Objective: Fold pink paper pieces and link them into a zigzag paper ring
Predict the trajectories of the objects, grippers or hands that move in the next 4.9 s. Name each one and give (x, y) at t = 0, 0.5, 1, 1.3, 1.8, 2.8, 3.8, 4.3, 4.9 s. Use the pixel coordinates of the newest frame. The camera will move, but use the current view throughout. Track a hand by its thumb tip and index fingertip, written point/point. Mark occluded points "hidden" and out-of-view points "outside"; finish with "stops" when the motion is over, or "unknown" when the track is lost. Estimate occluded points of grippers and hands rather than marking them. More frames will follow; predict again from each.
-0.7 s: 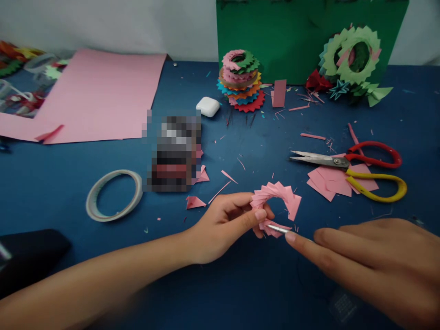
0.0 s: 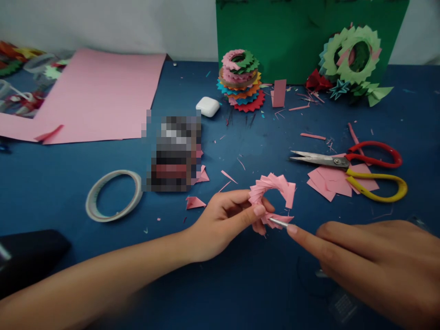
pink zigzag paper ring: (272, 200) (271, 203) (254, 190) (250, 205) (256, 197) (268, 226) (274, 287) (278, 275) (252, 205)
thin metal tool with blue handle: (284, 224) (283, 225) (287, 211) (290, 203) hidden hidden hidden hidden (293, 206)
folded pink paper piece: (195, 203) (195, 203) (195, 203) (195, 203) (195, 203) (195, 203) (178, 213) (213, 201) (272, 180)
left hand: (266, 208)/(273, 212) (272, 212)/(273, 217) (266, 205)/(264, 201) (270, 215)/(269, 210) (274, 215)/(275, 212) (275, 229)/(277, 217) (272, 305)/(289, 296) (280, 287)/(282, 278) (256, 193)/(260, 178)
right hand: (345, 257)/(289, 235) (335, 255)/(286, 237) unknown

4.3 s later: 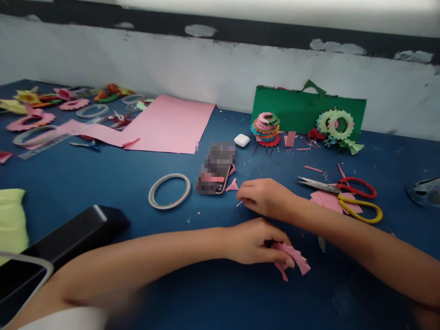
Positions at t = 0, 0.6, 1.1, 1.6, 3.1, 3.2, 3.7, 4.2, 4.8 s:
pink zigzag paper ring: (291, 258) (272, 208) (276, 209) (277, 212) (283, 219) (285, 217) (283, 218) (285, 221) (282, 208)
folded pink paper piece: (252, 200) (288, 191) (284, 200) (282, 203) (282, 206) (283, 206) (284, 204) (286, 211) (286, 200)
left hand: (293, 264)/(293, 263) (276, 198)/(278, 191) (276, 207)/(279, 197) (276, 212)/(280, 201) (279, 211)/(283, 206) (279, 211)/(283, 207) (278, 208)/(284, 200) (281, 217)/(286, 207) (280, 207)/(285, 197)
right hand: (245, 199)/(238, 201) (290, 191)/(290, 190) (284, 202)/(286, 202) (282, 205)/(289, 203) (283, 213)/(291, 212) (283, 210)/(290, 210) (284, 210)/(288, 201) (287, 213)/(292, 206) (285, 202)/(288, 202)

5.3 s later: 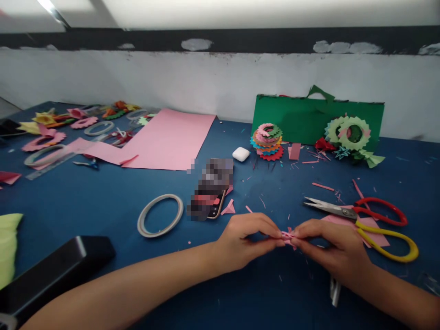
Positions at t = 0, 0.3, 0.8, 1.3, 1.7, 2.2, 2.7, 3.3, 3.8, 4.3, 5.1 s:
pink zigzag paper ring: (287, 238) (287, 241) (290, 247) (289, 250) (285, 262) (289, 264) (290, 259) (289, 250) (290, 248) (287, 243) (283, 230)
left hand: (284, 245)/(283, 238) (283, 253)/(285, 247) (285, 258)/(287, 251) (286, 273)/(288, 267) (289, 290)/(290, 296) (286, 289)/(293, 297) (283, 276)/(294, 286) (283, 261)/(288, 267) (285, 264)/(288, 266) (283, 263)/(287, 268) (279, 246)/(282, 252)
right hand: (296, 241)/(294, 240) (295, 247)/(292, 247) (292, 253)/(289, 246) (298, 266)/(290, 258) (307, 280)/(299, 281) (312, 289)/(307, 294) (305, 278)/(302, 290) (306, 283)/(301, 285) (302, 271)/(303, 283) (299, 266)/(297, 273) (299, 245)/(297, 226)

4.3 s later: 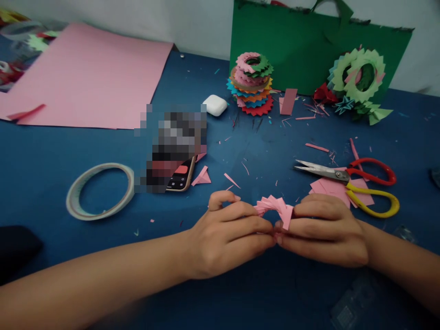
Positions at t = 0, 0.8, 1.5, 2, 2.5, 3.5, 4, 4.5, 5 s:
pink zigzag paper ring: (274, 214) (270, 200) (270, 206) (273, 197) (272, 206) (261, 231) (266, 244) (279, 212) (278, 219)
left hand: (268, 236)/(272, 240) (265, 218)/(268, 226) (260, 225)/(271, 231) (267, 212)/(267, 197) (265, 220)/(274, 215) (246, 209)/(268, 218) (258, 229)/(271, 231) (267, 234)/(272, 237) (262, 246)/(272, 254)
right hand: (286, 238)/(284, 244) (289, 217)/(288, 195) (280, 235)/(276, 199) (286, 218)/(280, 187) (285, 211)/(278, 188) (287, 215)/(275, 211) (283, 227)/(278, 243) (312, 238)/(289, 234) (303, 250)/(285, 252)

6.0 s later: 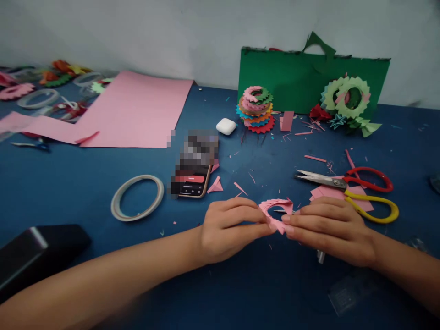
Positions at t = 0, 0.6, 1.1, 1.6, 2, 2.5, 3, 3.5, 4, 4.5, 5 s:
pink zigzag paper ring: (276, 214) (279, 218) (266, 224) (269, 226) (293, 228) (271, 221) (271, 212) (281, 203) (282, 208) (282, 211) (276, 210)
folded pink paper piece: (215, 167) (215, 167) (236, 179) (273, 200) (301, 207) (297, 187) (285, 191) (287, 194) (289, 196) (289, 200) (285, 197)
left hand: (268, 228)/(274, 229) (257, 198)/(259, 193) (215, 169)/(229, 169) (265, 201)/(260, 215) (291, 236)/(296, 238) (275, 208)/(281, 197) (266, 195)/(274, 192) (274, 202)/(283, 192) (277, 205)/(292, 196) (278, 205)/(293, 201) (279, 198)/(288, 194)
right hand: (302, 234)/(287, 236) (292, 213)/(286, 209) (279, 221)/(269, 204) (284, 220)/(281, 200) (300, 201)/(290, 194) (298, 186)/(293, 176) (288, 196)/(286, 191) (289, 202)/(291, 197) (290, 204)/(289, 195) (289, 207)/(289, 201) (286, 202)/(289, 199)

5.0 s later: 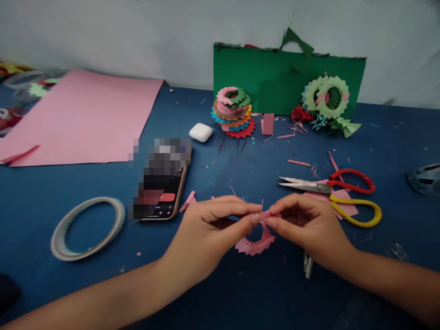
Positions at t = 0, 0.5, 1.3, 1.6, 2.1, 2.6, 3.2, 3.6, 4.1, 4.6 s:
pink zigzag paper ring: (255, 234) (259, 237) (257, 232) (260, 234) (261, 237) (263, 248) (264, 249) (263, 246) (264, 241) (264, 222)
folded pink paper piece: (265, 216) (266, 215) (268, 212) (267, 216) (268, 219) (269, 226) (271, 229) (269, 227) (271, 227) hidden
left hand: (258, 218)/(267, 213) (260, 222)/(267, 218) (258, 213)/(262, 210) (261, 215)/(264, 212) (260, 221)/(266, 216) (259, 231)/(268, 223) (261, 236)/(274, 232) (260, 242)/(273, 232) (259, 235)/(274, 229) (253, 251)/(265, 260)
right hand: (267, 222)/(270, 217) (266, 225)/(272, 215) (271, 218)/(271, 205) (268, 225)/(275, 220) (270, 225)/(281, 229) (263, 237)/(276, 228) (267, 239)/(285, 237) (269, 245)/(285, 236) (270, 238)/(274, 224) (285, 252)/(264, 256)

